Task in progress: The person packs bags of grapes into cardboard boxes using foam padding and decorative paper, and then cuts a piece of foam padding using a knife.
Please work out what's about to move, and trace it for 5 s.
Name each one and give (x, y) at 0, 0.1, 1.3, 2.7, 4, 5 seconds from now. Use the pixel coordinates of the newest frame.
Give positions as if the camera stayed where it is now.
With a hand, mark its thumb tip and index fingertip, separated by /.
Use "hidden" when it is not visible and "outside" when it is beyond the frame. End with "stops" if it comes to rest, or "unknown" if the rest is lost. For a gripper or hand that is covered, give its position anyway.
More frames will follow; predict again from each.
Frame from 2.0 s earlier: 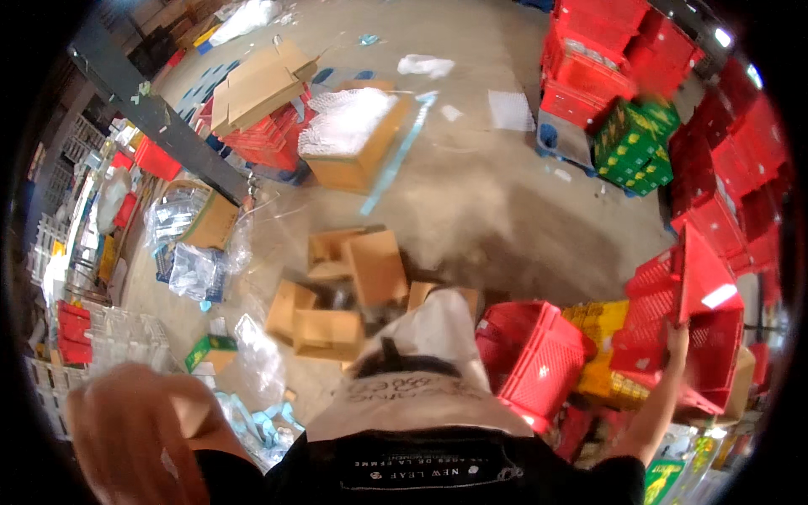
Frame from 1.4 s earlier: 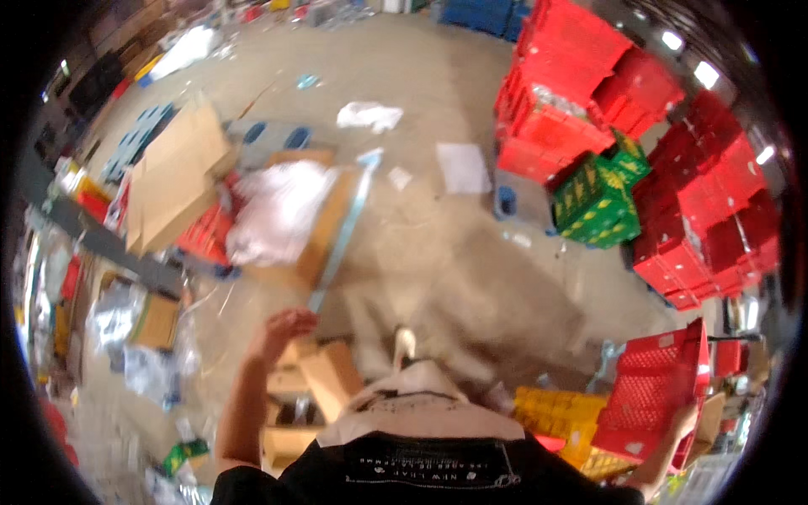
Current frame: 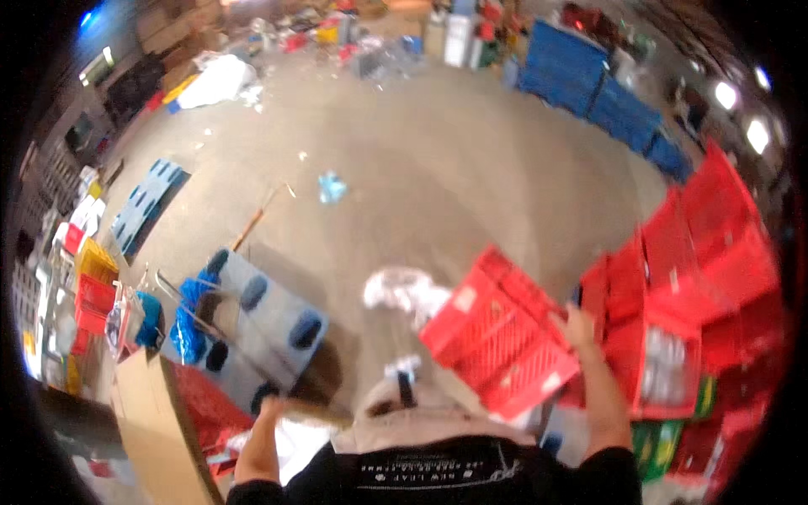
empty red plastic crate: (500, 335) (497, 318) (429, 142) (326, 77) (299, 34) (304, 22)
left hand: (287, 383)/(289, 388) (286, 389)/(288, 395) (304, 194)/(304, 199) (253, 116)/(251, 121) (255, 49)/(255, 50) (269, 37)/(268, 38)
right hand: (552, 308)/(570, 305) (544, 295)/(561, 291) (431, 121)/(441, 122) (328, 57)/(334, 58) (298, 19)/(301, 18) (305, 9)/(307, 9)

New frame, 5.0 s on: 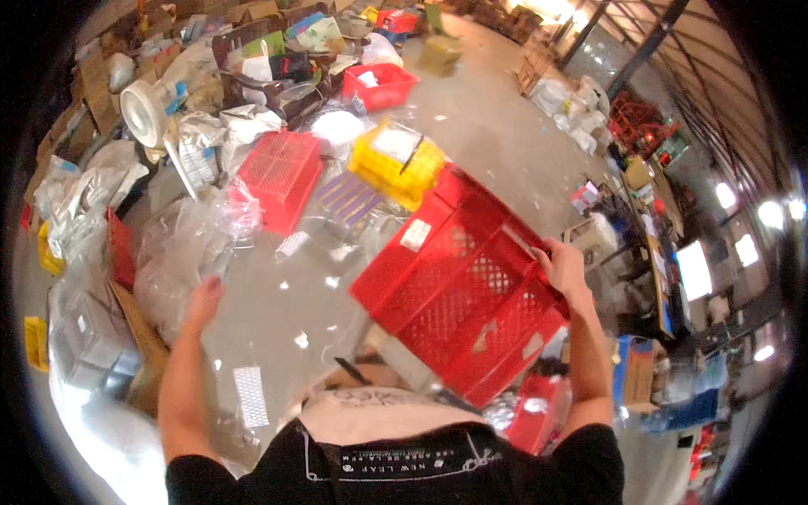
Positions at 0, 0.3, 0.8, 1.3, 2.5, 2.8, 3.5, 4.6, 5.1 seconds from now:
empty red plastic crate: (465, 284) (480, 219) (503, 188) (498, 173) (475, 206) stops
left hand: (227, 292)/(224, 284) (245, 319)/(241, 320) (316, 193)/(312, 195) (360, 225)/(349, 228) (394, 210)/(391, 220) (413, 184)/(401, 192) (381, 159)/(373, 166) (356, 159)/(363, 161) (365, 149)/(367, 143)
right hand: (542, 254)/(550, 252) (535, 181)/(541, 184) (536, 160)/(542, 160) (522, 147)/(525, 147) (451, 207)/(456, 220) (461, 203)/(464, 208) (437, 170)/(442, 177) (407, 215)/(405, 209) (406, 198)/(410, 197)

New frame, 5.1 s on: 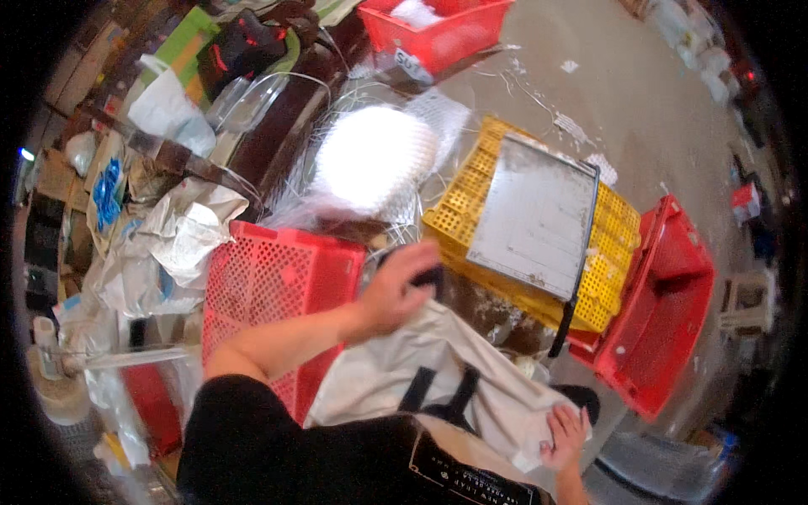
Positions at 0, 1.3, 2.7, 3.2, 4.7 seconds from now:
stack of white foam netting: hidden (456, 153) (544, 216) (533, 208) (544, 210)
left hand: (424, 284)/(426, 253) (440, 205)/(435, 171) (431, 176)/(440, 175) (437, 172)/(446, 176) (505, 234)/(539, 201)
right hand: (545, 440)/(553, 416) (530, 181)/(528, 171) (576, 264)/(633, 261) (552, 234)/(562, 229) (549, 191)/(552, 182)

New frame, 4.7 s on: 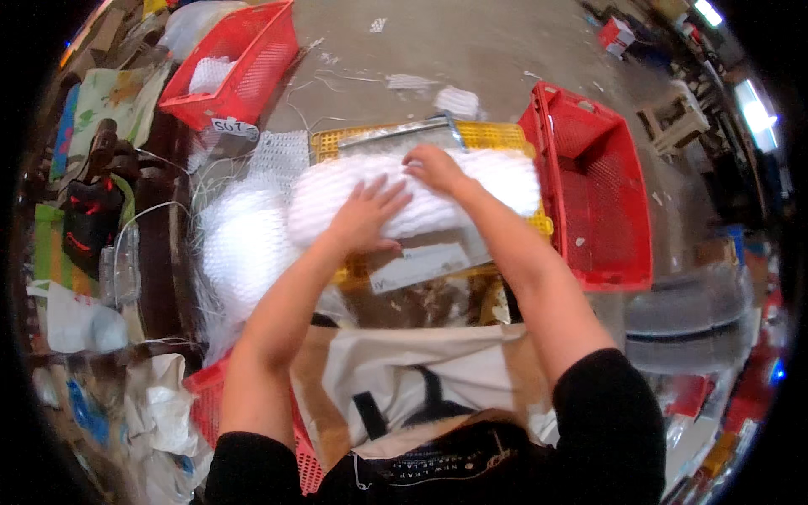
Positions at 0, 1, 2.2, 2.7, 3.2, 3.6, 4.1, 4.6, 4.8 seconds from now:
stack of white foam netting: (414, 193) (429, 263) (447, 199) (446, 196) (452, 198) (451, 198) (448, 203) (443, 207) (418, 206)
paper cutter blade arm with black handle: (495, 259) (541, 176) (523, 197) (514, 228) (509, 230) (486, 250) (482, 250) (487, 251) (488, 254)
left hand: (393, 242)/(403, 191) (391, 274)/(409, 254) (464, 217)/(463, 205) (465, 231)/(463, 197) (445, 221)/(439, 186) (446, 217)/(442, 185) (445, 218)/(441, 187) (447, 221)/(441, 187) (445, 214)/(439, 182)
right hand: (409, 171)/(407, 160) (583, 181)/(566, 170) (575, 159)/(537, 163) (557, 245)/(533, 217) (520, 230)/(521, 251) (491, 288)/(497, 301) (496, 290)/(489, 314) (502, 289)/(494, 315) (495, 291)/(491, 311)

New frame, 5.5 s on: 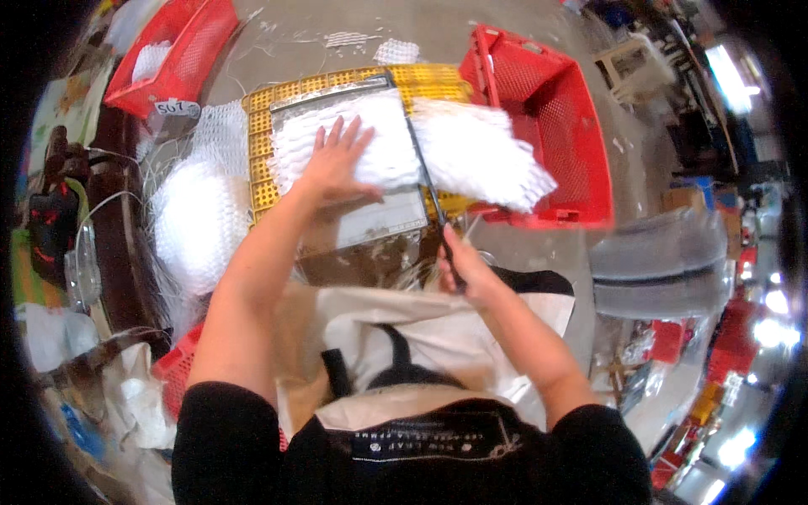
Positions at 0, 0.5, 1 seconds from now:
paper cutter blade arm with black handle: (429, 187) (422, 193) (420, 204)
right hand: (448, 229)/(444, 257) (438, 219)/(428, 249) (436, 246)/(448, 241)

